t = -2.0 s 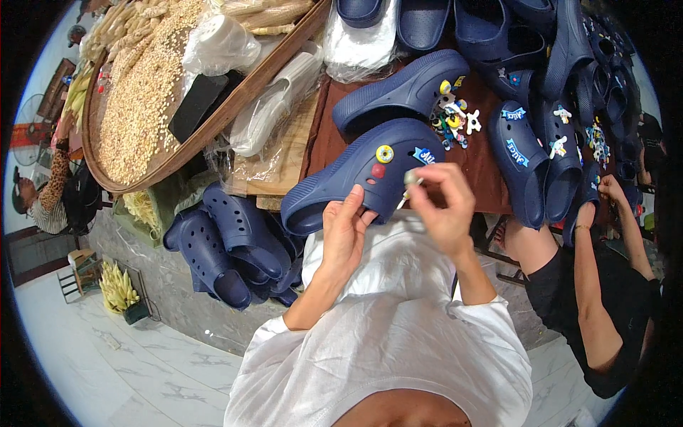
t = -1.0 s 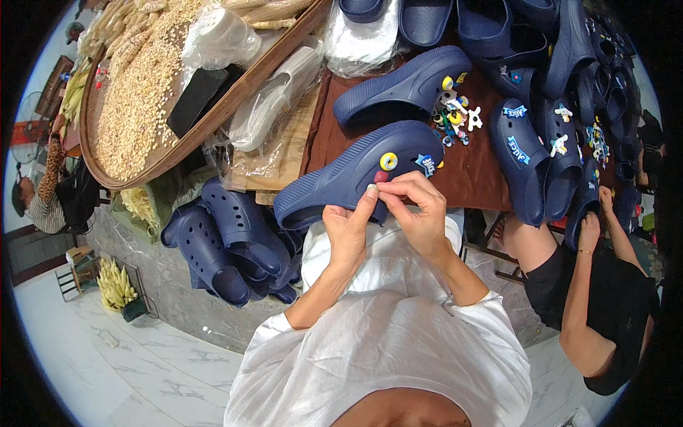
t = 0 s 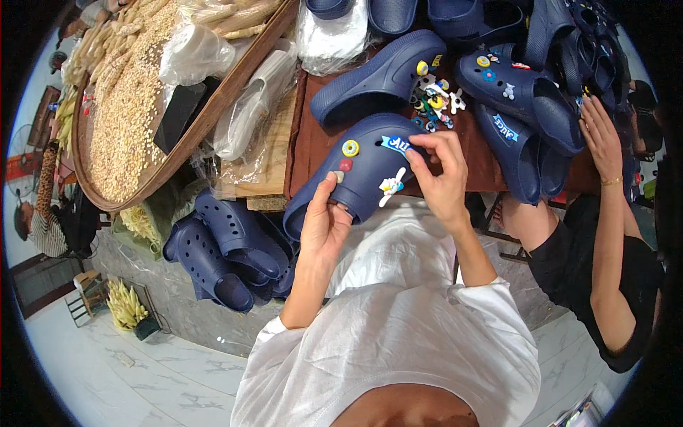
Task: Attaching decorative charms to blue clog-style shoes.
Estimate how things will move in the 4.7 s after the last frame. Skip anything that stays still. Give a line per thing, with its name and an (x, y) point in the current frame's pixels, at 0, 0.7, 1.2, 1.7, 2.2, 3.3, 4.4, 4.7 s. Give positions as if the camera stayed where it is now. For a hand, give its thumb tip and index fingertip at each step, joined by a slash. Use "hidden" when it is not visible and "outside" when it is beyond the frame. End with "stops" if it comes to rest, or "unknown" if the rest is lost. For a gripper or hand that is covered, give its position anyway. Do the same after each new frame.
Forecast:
navy clog with white bunny and Alice charms: (357, 171) (352, 172) (344, 170) outside outside outside stops
navy clog with yellow, flower and Alice charms: (379, 80) (379, 80) (379, 80) (379, 80) (379, 80) (365, 137) (364, 144) (349, 132)
round grey charm: (338, 176) (333, 170) (294, 162) hidden hidden hidden hidden hidden
left hand: (331, 174)/(338, 166) (322, 172)/(340, 162) (305, 198)/(309, 159) outside outside (336, 179)/(332, 158) (368, 146)/(371, 137) (336, 144)/(342, 139)
right hand: (412, 153)/(415, 143) (393, 144)/(402, 123) (432, 132)/(431, 125) (426, 143)/(426, 137) (425, 142)/(424, 137) (385, 165)/(395, 139) (419, 151)/(424, 140) (399, 168)/(412, 149)

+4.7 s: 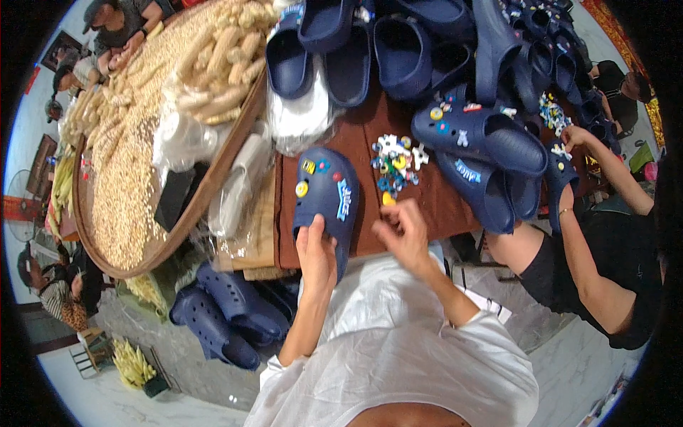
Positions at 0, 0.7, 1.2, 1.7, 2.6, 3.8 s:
navy clog with yellow, flower and Alice charms: (326, 205) (416, 36) outside stops
navy clog with assorted small charms: (479, 137) (479, 137) (479, 137) (479, 137) (480, 137) outside
left hand: (315, 218)/(320, 212) (363, 198)/(365, 175) (285, 252)/(286, 241) (317, 248)/(318, 237) (321, 245)/(323, 235) (313, 238)/(318, 231)
right hand: (376, 229)/(385, 210) (421, 123)/(433, 100) outside (401, 62)/(397, 52) (479, 155)/(486, 144) outside

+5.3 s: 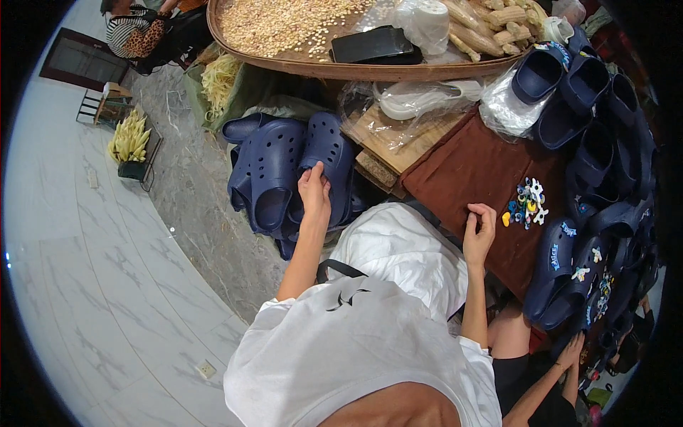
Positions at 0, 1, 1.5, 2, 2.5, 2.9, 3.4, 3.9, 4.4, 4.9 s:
navy clog with open holes: (326, 160) (395, 180) (458, 197) (458, 199) (466, 194) stops
yellow heart charm: (506, 219) (506, 219) (502, 219) (477, 222) (469, 221) (466, 222) (464, 220) (466, 218) (465, 220) (458, 224)
left hand: (319, 163)/(317, 164) (367, 183)/(367, 187) (463, 211)/(461, 208) (465, 204)/(463, 200) (467, 230)/(466, 217) (468, 229)/(464, 216) (465, 224)/(462, 216) (467, 218)/(463, 215) (465, 219)/(459, 211) (465, 226)/(460, 215)
right hand: (473, 214)/(471, 208) (483, 224)/(485, 218) (499, 225)/(508, 214) (467, 226)/(478, 219) (471, 222)/(471, 222) (470, 225)/(468, 227) (468, 223)/(467, 223) (467, 225)/(468, 222) (463, 229)/(468, 222) (458, 236)/(464, 226)

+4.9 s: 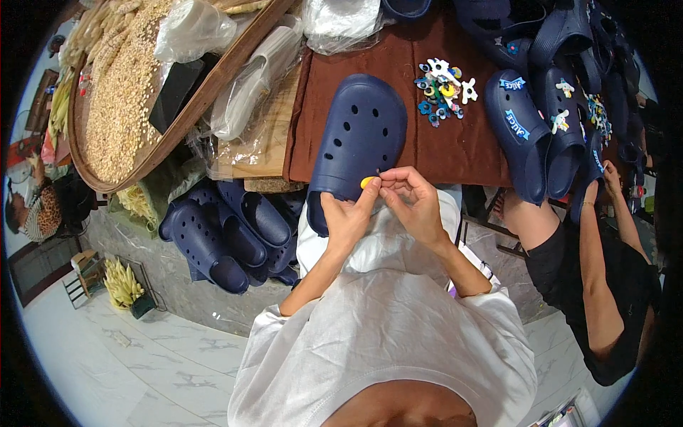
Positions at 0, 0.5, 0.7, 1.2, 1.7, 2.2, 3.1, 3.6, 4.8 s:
yellow heart charm: (368, 183) (376, 183) (377, 182) (374, 181) (372, 168) (374, 171) (376, 180) hidden (371, 172)
small pink and blue charm: hidden hidden hidden hidden (452, 108) (456, 118) (379, 158) stops
left hand: (378, 178)/(366, 170) (366, 177)/(371, 181) (358, 181)/(364, 180) (356, 179)/(358, 171) (354, 161)/(357, 147) (367, 153)/(365, 143) (374, 162)/(365, 151) (380, 166)/(365, 152) (368, 168)/(370, 159)
right hand: (382, 191)/(381, 176) (380, 191)/(383, 173) (377, 191)/(382, 174) (378, 185)/(381, 176) (450, 127)/(450, 118) (451, 118)/(457, 113) (384, 165)/(379, 155) (386, 166)/(385, 157) (376, 180)/(383, 167)

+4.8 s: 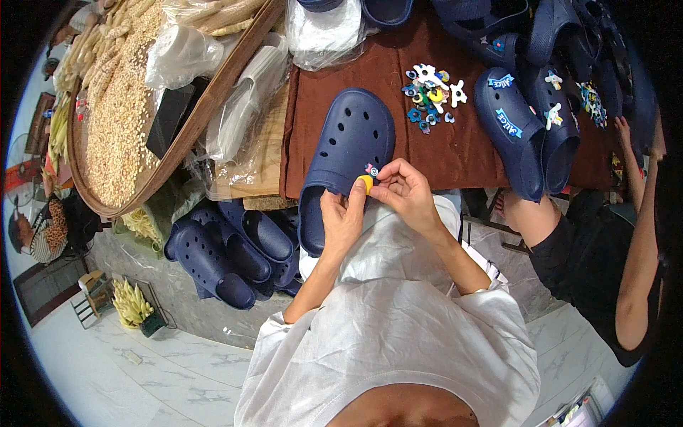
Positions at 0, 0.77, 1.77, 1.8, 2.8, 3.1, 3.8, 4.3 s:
small teal round charm: hidden hidden hidden hidden (413, 138) (383, 165) stops
left hand: (362, 180)/(364, 171) (363, 179)/(362, 180) (364, 185)/(361, 193) (364, 183)/(363, 188) (360, 167)/(355, 155) (359, 169)/(356, 156) (352, 175)/(362, 171) (357, 175)/(357, 161)
right hand: (371, 191)/(378, 178) (380, 175)/(380, 166) (381, 179)/(378, 172) (381, 179)/(378, 173) (417, 139)/(419, 130) (386, 167)/(382, 157) (377, 165)/(388, 161) (395, 161)/(396, 157)

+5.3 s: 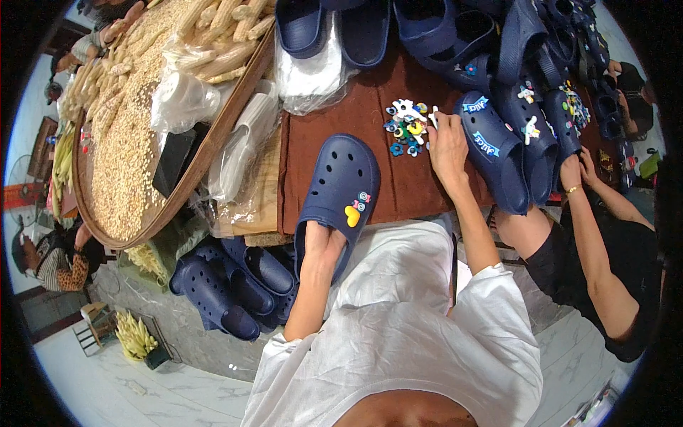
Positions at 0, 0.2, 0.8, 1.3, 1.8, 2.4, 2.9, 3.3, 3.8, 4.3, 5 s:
white bunny charm: (433, 116) (434, 119) (359, 171) (361, 173) (360, 176) (361, 179) (360, 179) (360, 179) (363, 181) hidden hidden
green and yellow round charm: hidden hidden hidden hidden hidden hidden hidden hidden hidden (398, 136) (355, 174)
left hand: (321, 194)/(335, 182) (320, 190)/(337, 175) (317, 188)/(343, 170) (318, 189)/(343, 172) (319, 190)/(344, 175) (315, 194)/(337, 179) (320, 191)/(340, 175) (316, 192)/(336, 178) (316, 196)/(333, 180) unknown
right hand: (432, 128)/(438, 114) (438, 128)/(439, 119) (372, 177)/(368, 160) (370, 177)/(368, 165) (364, 179)/(374, 152) (365, 184)/(372, 154) (365, 187)/(365, 165) (365, 188)/(363, 167) (403, 138)/(412, 127) (406, 134)/(409, 131) (362, 172)/(365, 166)

